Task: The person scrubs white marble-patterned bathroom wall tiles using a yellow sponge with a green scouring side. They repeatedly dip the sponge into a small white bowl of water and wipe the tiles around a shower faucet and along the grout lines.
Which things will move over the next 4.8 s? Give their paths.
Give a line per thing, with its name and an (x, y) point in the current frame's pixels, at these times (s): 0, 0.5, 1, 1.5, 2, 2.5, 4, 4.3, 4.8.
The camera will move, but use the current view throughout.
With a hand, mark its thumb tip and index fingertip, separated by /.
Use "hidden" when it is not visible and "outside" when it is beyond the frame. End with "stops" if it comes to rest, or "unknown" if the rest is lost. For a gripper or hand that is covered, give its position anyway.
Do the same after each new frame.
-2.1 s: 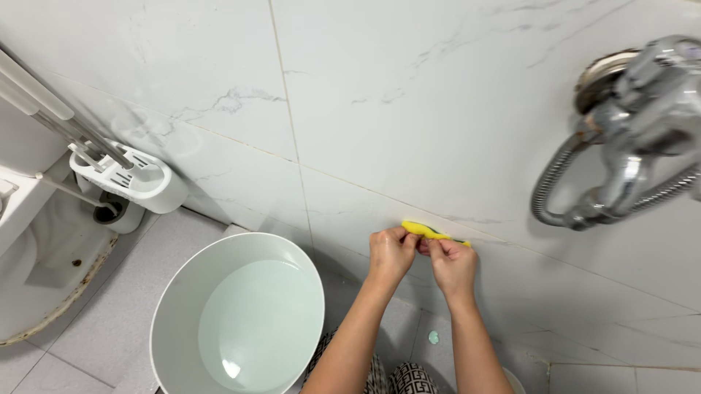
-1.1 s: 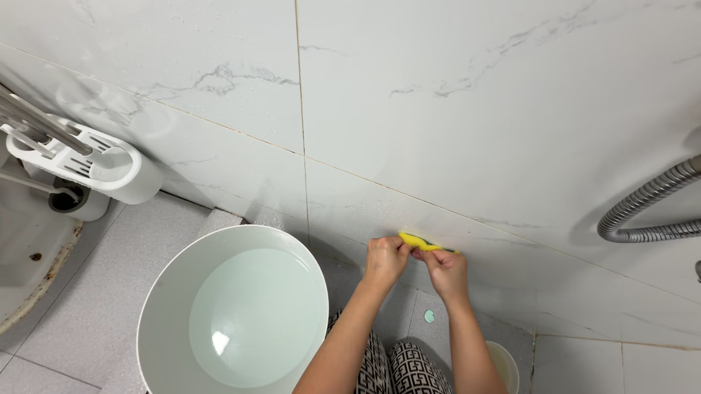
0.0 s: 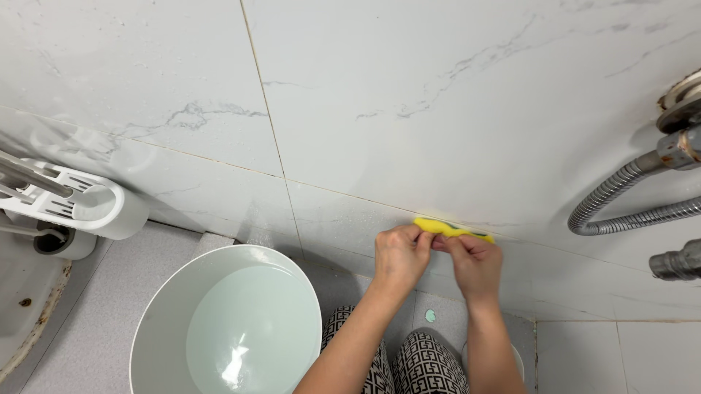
yellow sponge with green scouring side: (452, 230) (434, 242) (440, 224) (338, 204) (316, 229) (317, 239) (422, 201) (398, 238) (395, 239)
left hand: (426, 231)/(421, 238) (412, 243)/(408, 252) (413, 222)/(412, 227) (318, 199)/(319, 206) (300, 229)/(301, 234) (307, 239)/(303, 246) (395, 205)/(389, 215) (381, 232)/(379, 239) (380, 234)/(377, 241)
right hand: (449, 239)/(441, 239) (431, 249)/(424, 249) (436, 229)/(427, 227) (337, 208)/(331, 211) (317, 236)/(313, 238) (319, 245)/(321, 255) (424, 215)/(414, 214) (399, 238)/(391, 239) (397, 241)/(390, 241)

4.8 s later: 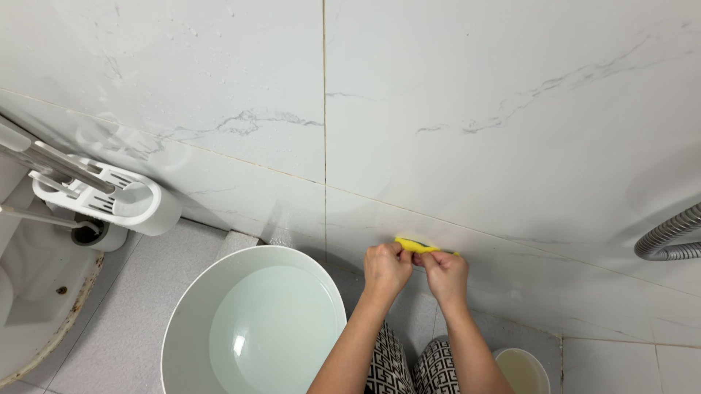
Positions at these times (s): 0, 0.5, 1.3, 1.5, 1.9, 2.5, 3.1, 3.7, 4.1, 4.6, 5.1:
yellow sponge with green scouring side: (424, 247) (407, 259) (409, 208) (384, 201) (505, 232) (442, 272) (476, 248) (483, 255) (465, 260) (470, 257) (485, 230)
left hand: (409, 242)/(406, 250) (394, 258)/(392, 262) (386, 206)/(386, 209) (369, 203)/(368, 209) (481, 234)/(475, 241) (434, 275)/(431, 279) (459, 251)/(455, 256) (465, 255)/(461, 264) (450, 262)/(448, 264) (454, 258)/(451, 265) (459, 228)/(459, 234)
right hand: (425, 249)/(417, 249) (411, 263)/(407, 265) (406, 212)/(398, 211) (388, 210)/(381, 213) (504, 240)/(492, 237) (448, 278)/(443, 279) (475, 257)/(467, 257) (482, 261)/(473, 261) (467, 264)/(459, 265) (469, 262)/(461, 264) (480, 232)/(468, 233)

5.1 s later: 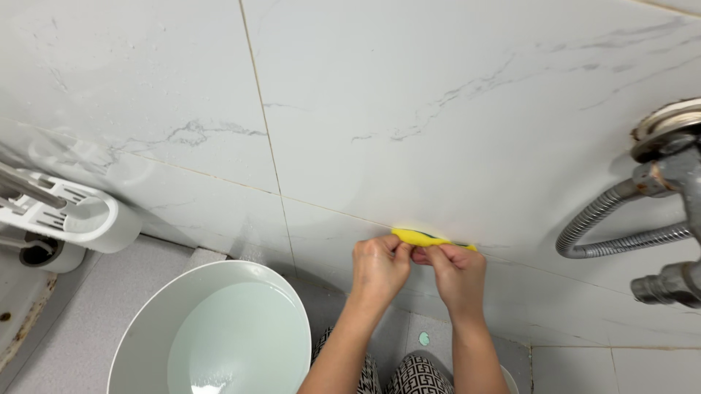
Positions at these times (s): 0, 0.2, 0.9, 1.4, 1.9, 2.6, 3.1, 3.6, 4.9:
yellow sponge with green scouring side: (432, 241) (398, 229) (374, 273) (463, 240) (414, 290) (472, 279) (461, 292) (553, 282) (527, 359)
left hand: (406, 238)/(406, 244) (376, 228)/(374, 237) (359, 270)/(358, 275) (439, 237)/(431, 248) (406, 291)/(403, 295) (457, 282)/(450, 289) (452, 297)/(447, 300) (541, 283)/(532, 289) (480, 325)/(486, 348)
right hand: (428, 243)/(417, 244) (401, 238)/(392, 239) (374, 275)/(372, 279) (460, 247)/(451, 247) (418, 294)/(415, 295) (470, 285)/(461, 284) (461, 298)/(456, 299) (565, 289)/(551, 293) (539, 362)/(535, 372)

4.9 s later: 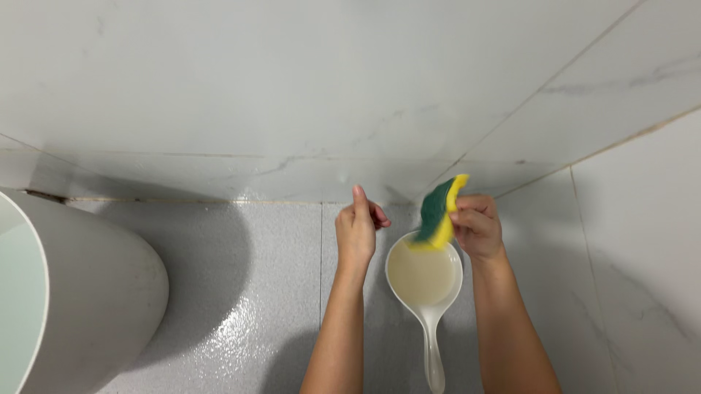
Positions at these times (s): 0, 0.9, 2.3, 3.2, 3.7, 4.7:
yellow sponge with green scouring side: (439, 213) (438, 247) (419, 241) (431, 246) (440, 231) (426, 244)
left hand: (359, 184)/(383, 217) (382, 239)/(387, 231) (380, 236)/(391, 229) (390, 234)/(405, 227) (390, 232)/(404, 228) (403, 232)/(420, 226)
right hand: (454, 211)/(452, 228) (432, 230)/(428, 224) (408, 256)/(418, 222) (449, 222)/(421, 221) (447, 215)/(435, 202) (431, 214)/(427, 243)

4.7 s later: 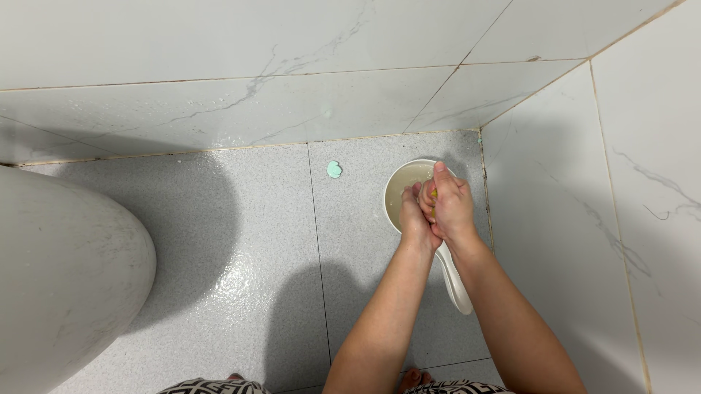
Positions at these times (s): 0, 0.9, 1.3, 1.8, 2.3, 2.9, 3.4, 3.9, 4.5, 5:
yellow sponge with green scouring side: (435, 199) (519, 159) (537, 110) (513, 109) (444, 145) (428, 153) (430, 159) (475, 138) (442, 157) (430, 157)
left hand: (406, 189)/(424, 181) (473, 175)/(475, 197) (468, 114)/(480, 119) (507, 114)/(504, 109) (439, 147)/(434, 148) (415, 156)/(414, 161) (421, 165)/(419, 169) (460, 140)/(459, 144) (432, 157)/(429, 163) (424, 158)/(423, 160)
right hand: (442, 164)/(438, 197) (545, 160)/(538, 136) (586, 111)/(573, 104) (514, 121)/(512, 124) (451, 150)/(446, 149) (431, 160)/(427, 154) (427, 168)/(427, 164) (474, 144)/(472, 141) (440, 161)/(441, 157) (429, 162)/(431, 156)

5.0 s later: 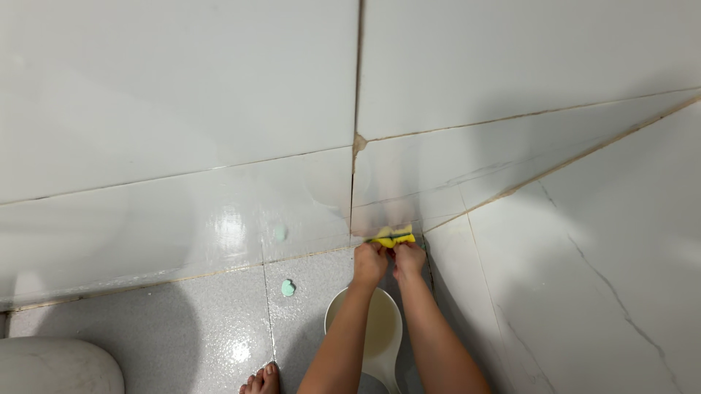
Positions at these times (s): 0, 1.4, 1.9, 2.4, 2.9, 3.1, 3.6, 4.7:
yellow sponge with green scouring side: (392, 240) (426, 232) (449, 230) (431, 219) (432, 220) (351, 227) (329, 217) (387, 203)
left hand: (384, 244)/(384, 246) (417, 242)/(418, 243) (431, 238)/(433, 241) (411, 236)/(419, 234) (402, 236)/(408, 236) (365, 241)/(370, 239) (350, 236)/(349, 224) (360, 224)/(365, 222)
right hand: (394, 242)/(395, 236) (434, 231)/(431, 227) (455, 228)/(455, 229) (424, 231)/(427, 225) (419, 236)/(423, 232) (365, 246)/(357, 243) (343, 241)/(333, 233) (383, 207)/(388, 198)

